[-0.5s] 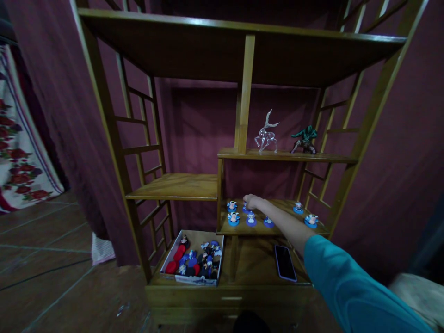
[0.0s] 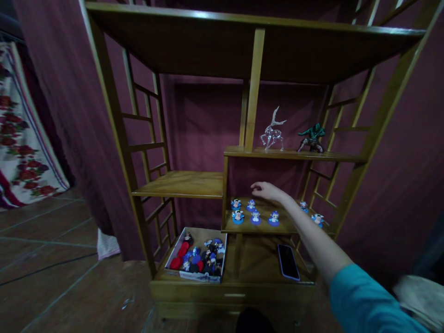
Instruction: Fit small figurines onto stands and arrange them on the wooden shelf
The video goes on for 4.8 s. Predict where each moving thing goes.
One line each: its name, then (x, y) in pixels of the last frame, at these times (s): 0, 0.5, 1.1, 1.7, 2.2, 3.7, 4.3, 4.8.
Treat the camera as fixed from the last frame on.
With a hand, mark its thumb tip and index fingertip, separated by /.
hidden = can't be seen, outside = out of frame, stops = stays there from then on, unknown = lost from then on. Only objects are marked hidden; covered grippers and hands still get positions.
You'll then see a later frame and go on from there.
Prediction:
purple and white duck figurine: hidden hidden hidden (203, 250) (194, 247) (215, 234) (213, 234) (209, 236)
round purple stand: hidden hidden hidden hidden hidden (191, 254) (201, 247) (205, 241)
right hand: (254, 196)/(251, 191) (214, 273)/(210, 266) (196, 257)/(191, 252) (202, 248)/(202, 248) (197, 251)/(193, 244) (213, 234)/(215, 233) (211, 235)/(213, 233) (209, 235)/(210, 233)

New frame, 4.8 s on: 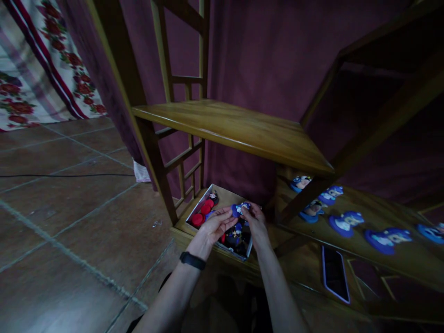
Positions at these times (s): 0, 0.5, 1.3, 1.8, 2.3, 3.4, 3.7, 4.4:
purple and white duck figurine: (243, 208) (241, 208) (240, 210) (240, 209) (239, 209) (231, 213) stops
round purple stand: (236, 212) (235, 212) (233, 214) (233, 212) (232, 212) (228, 218) stops
left hand: (233, 213)/(234, 209) (232, 213)/(232, 211) (229, 214)/(229, 213) stops
right hand: (244, 208)/(245, 205) (241, 209)/(243, 204) (238, 212)/(240, 207) (237, 211)/(240, 207) (236, 211)/(238, 206) (232, 219)/(230, 208) (235, 217)/(234, 207) (233, 218)/(232, 216)

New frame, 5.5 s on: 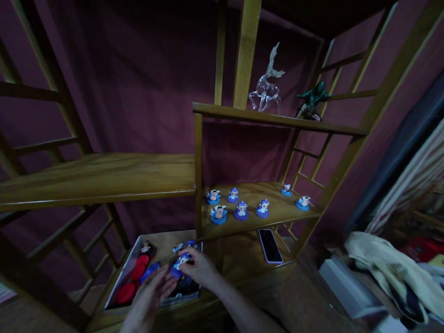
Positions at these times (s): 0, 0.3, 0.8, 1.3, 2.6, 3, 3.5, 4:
purple and white duck figurine: (182, 261) (205, 282) (274, 185) (253, 187) (252, 195) stops
round purple stand: (176, 271) (196, 298) (267, 191) (250, 194) (250, 200) stops
left hand: (170, 272)/(170, 266) (172, 271)/(175, 266) (157, 279)/(158, 270) (159, 276)/(159, 267) (115, 284)/(112, 277) (106, 285)/(101, 279) (103, 284)/(98, 277) (101, 284)/(96, 277)
right hand: (181, 268)/(177, 257) (202, 294)/(200, 281) (272, 191)/(270, 183) (253, 194)/(251, 188) (162, 288)/(160, 288) (153, 280)/(143, 276) (151, 266)/(152, 269) (144, 283)/(141, 274)

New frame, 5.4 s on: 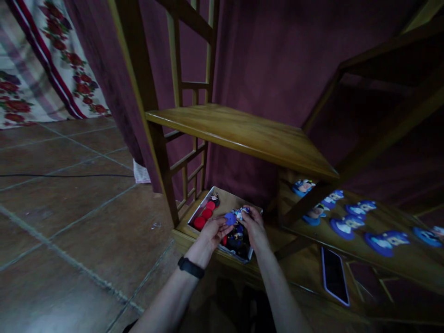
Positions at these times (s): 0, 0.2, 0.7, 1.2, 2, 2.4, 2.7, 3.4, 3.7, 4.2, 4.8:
purple and white duck figurine: (241, 213) (239, 213) (237, 212) (238, 212) (236, 214) (233, 216) (235, 215) (228, 212) (231, 213) stops
right hand: (243, 213)/(244, 208) (240, 214)/(241, 208) (237, 215)/(238, 208) (237, 216)/(238, 207) (237, 218)/(235, 208) (235, 221)/(233, 211) (236, 220)/(233, 209) (235, 218)/(232, 211) stops

